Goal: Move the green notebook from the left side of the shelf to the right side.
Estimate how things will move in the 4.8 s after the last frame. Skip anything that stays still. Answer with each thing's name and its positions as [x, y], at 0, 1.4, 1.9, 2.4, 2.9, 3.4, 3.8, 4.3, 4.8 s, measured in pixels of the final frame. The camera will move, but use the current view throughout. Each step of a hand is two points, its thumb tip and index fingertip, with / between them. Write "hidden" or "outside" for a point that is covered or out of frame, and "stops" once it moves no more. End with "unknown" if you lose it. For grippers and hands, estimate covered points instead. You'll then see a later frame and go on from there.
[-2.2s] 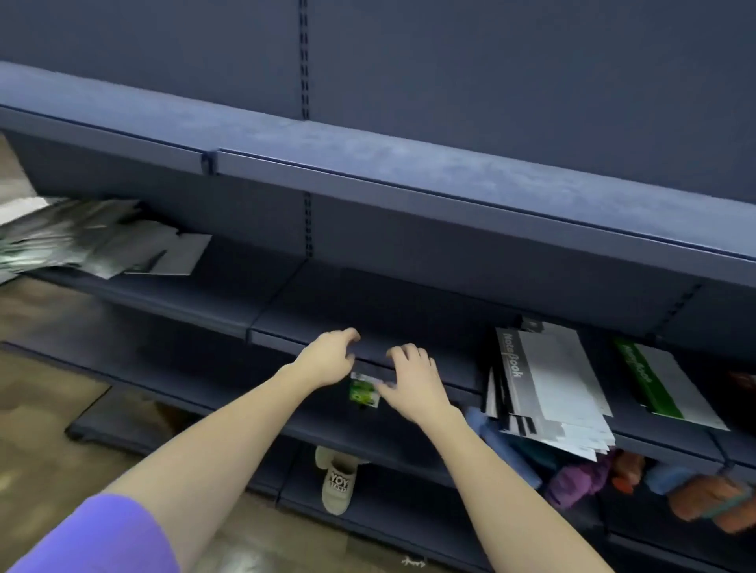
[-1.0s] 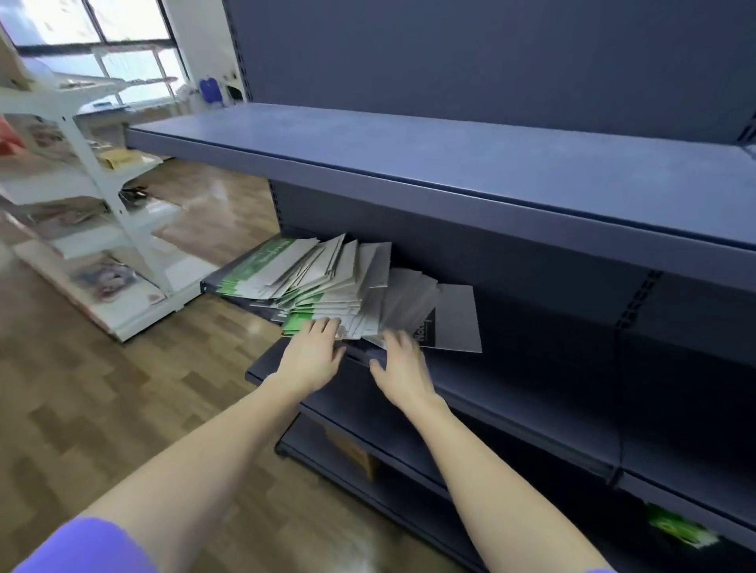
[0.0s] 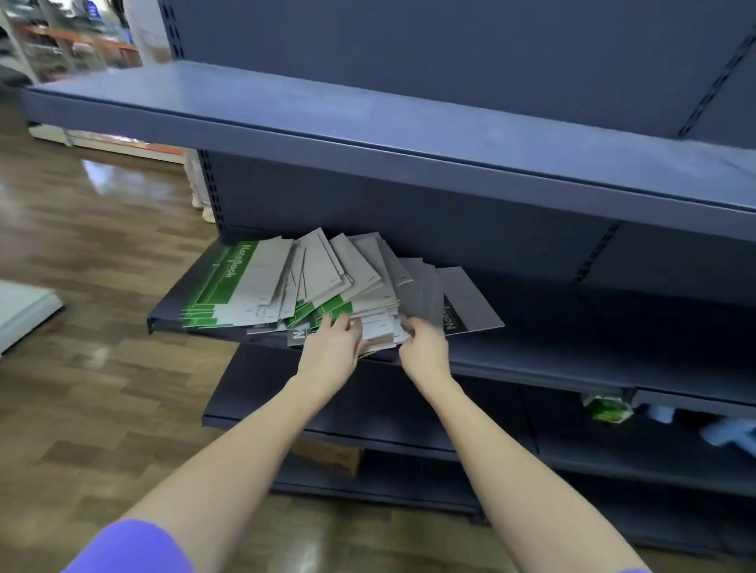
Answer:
bunch of green and white notebooks: hidden [374, 333] [419, 341] [485, 376] [495, 387] [537, 390] [582, 391] [750, 440] outside
left hand: [361, 345]/[352, 330] [352, 341]/[341, 333] [387, 335]/[387, 317] [445, 373]/[430, 386] [457, 394]/[443, 388] [509, 414]/[490, 379] [558, 414]/[548, 378] [732, 423]/[730, 407] outside
right hand: [412, 341]/[401, 326] [378, 327]/[388, 317] [463, 337]/[457, 330] [534, 426]/[524, 414] [535, 442]/[538, 433] [584, 446]/[582, 436] [624, 444]/[614, 429] outside outside

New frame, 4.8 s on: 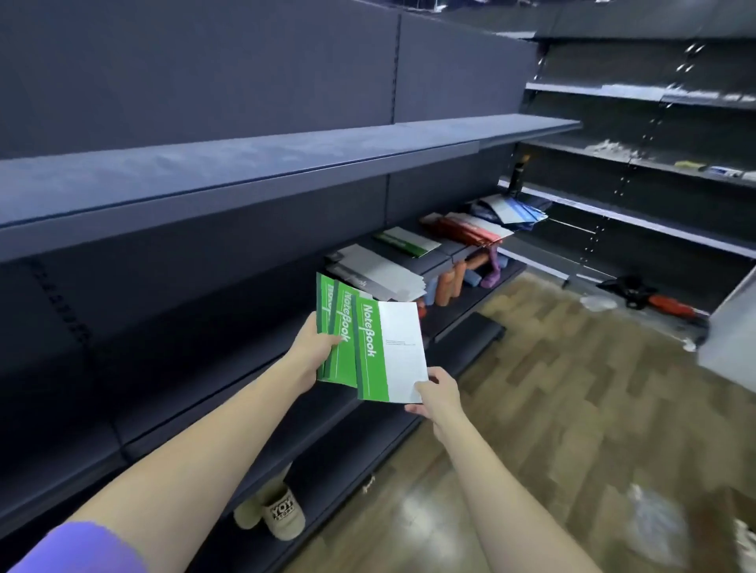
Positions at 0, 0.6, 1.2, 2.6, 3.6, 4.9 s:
bunch of green and white notebooks: [374, 341] [426, 285] [423, 252] [420, 242] [425, 245] [432, 247]
left hand: [338, 337]/[339, 317] [415, 279]/[407, 267] [413, 247]/[400, 245] [423, 235]/[404, 236] [432, 241]/[419, 236] [423, 262]/[411, 254]
right hand: [424, 392]/[415, 379] [466, 307]/[459, 307] [458, 262]/[455, 261] [453, 249]/[457, 249] [448, 243]/[448, 248] [444, 257]/[435, 250]

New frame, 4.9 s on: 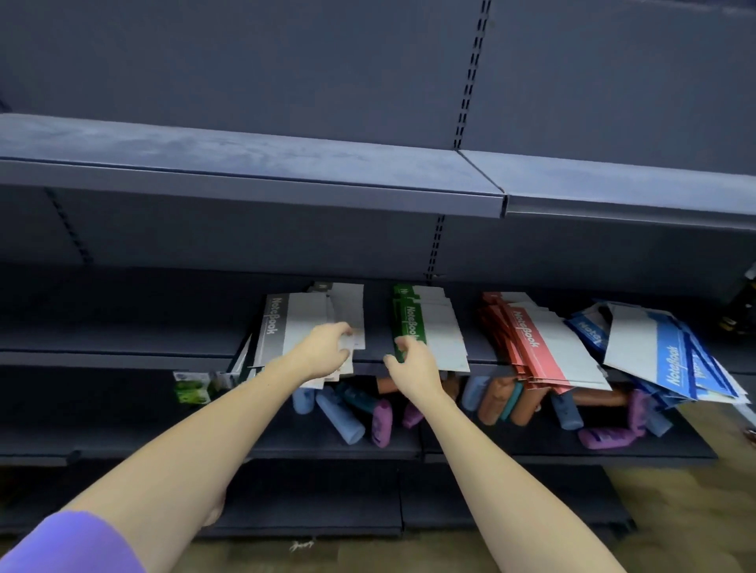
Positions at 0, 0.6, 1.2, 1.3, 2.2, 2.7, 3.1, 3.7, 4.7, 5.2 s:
left hand: [342, 347]/[348, 328] [73, 397]/[86, 378] outside outside outside outside outside outside outside outside
right hand: [389, 357]/[396, 340] [124, 395]/[139, 364] outside outside outside outside outside outside outside outside

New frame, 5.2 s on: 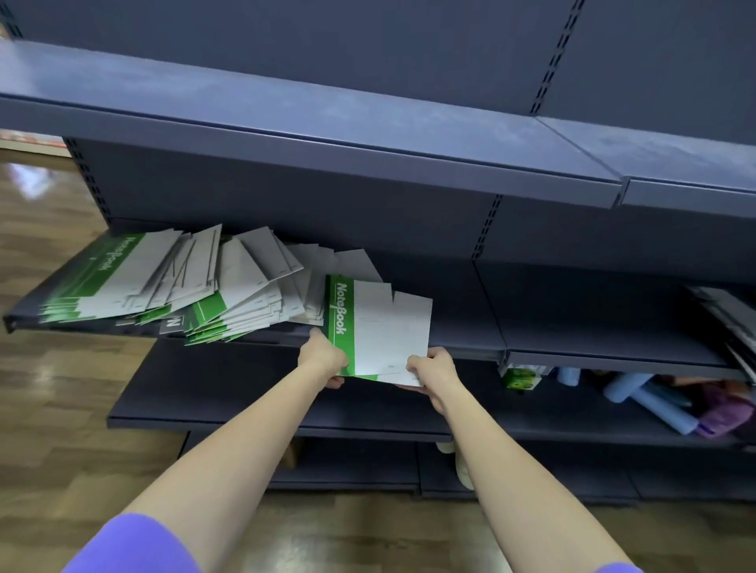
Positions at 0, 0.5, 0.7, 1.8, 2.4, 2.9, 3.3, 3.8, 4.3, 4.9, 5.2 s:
pair of green and white notebooks: [376, 332] [446, 383] [519, 426] outside outside outside outside outside outside stops
left hand: [341, 362]/[321, 337] [385, 402]/[395, 383] [450, 432]/[464, 417] [712, 535]/[725, 533] outside outside outside outside outside outside outside
right hand: [411, 369]/[415, 359] [509, 432]/[502, 409] [601, 507]/[590, 476] outside outside outside outside outside outside outside outside

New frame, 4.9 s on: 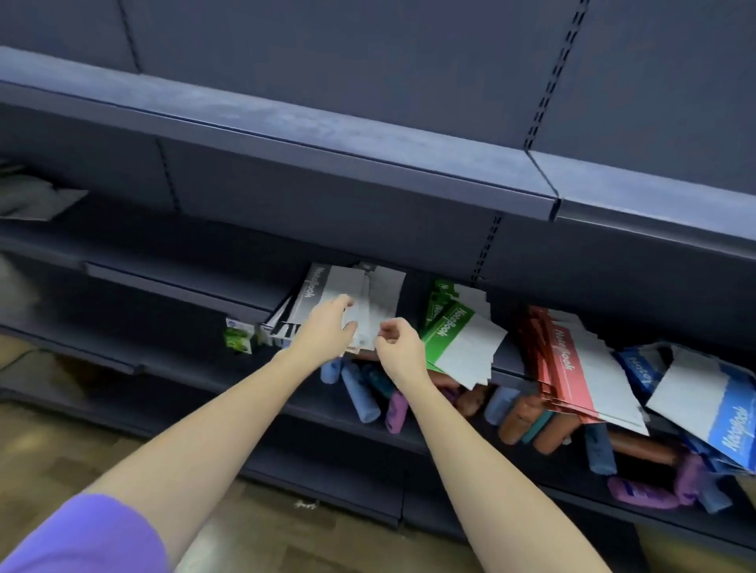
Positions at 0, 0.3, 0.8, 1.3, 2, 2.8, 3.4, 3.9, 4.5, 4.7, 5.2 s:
left hand: [352, 321]/[348, 302] [209, 322]/[210, 301] [57, 289]/[58, 278] outside outside outside outside outside outside outside outside
right hand: [380, 341]/[379, 328] [235, 329]/[246, 312] [94, 298]/[110, 282] outside outside outside outside/[21, 197] outside outside outside outside

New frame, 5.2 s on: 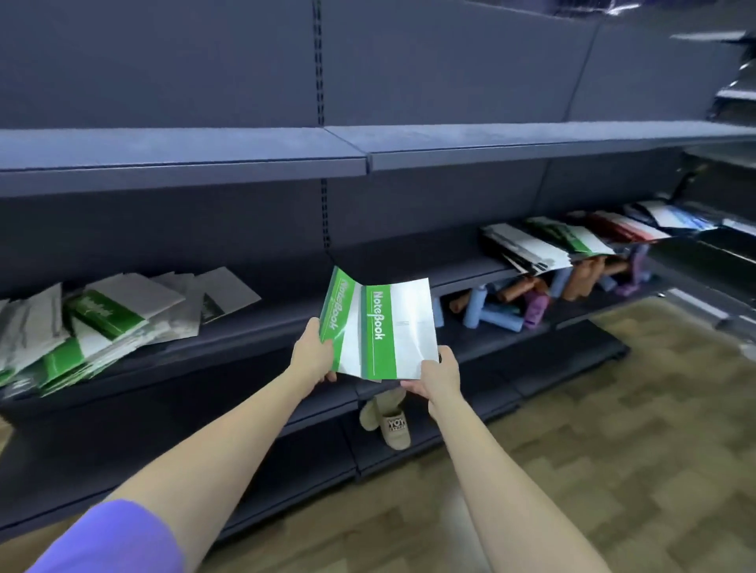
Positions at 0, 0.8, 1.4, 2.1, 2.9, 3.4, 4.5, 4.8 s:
pair of green and white notebooks: [379, 327] [550, 294] [588, 240] [590, 225] [602, 228] [608, 227] hidden hidden
left hand: [322, 343]/[331, 337] [493, 299]/[496, 295] [542, 245]/[547, 246] [548, 234]/[547, 231] [579, 245]/[563, 243] [562, 239]/[551, 230] [323, 324]/[305, 317] [231, 328]/[213, 320]
right hand: [425, 369]/[419, 354] [587, 347]/[579, 329] [620, 275]/[616, 273] [606, 245]/[607, 246] [609, 250]/[607, 249] [587, 246]/[581, 242] [349, 318]/[339, 309] [270, 319]/[261, 313]

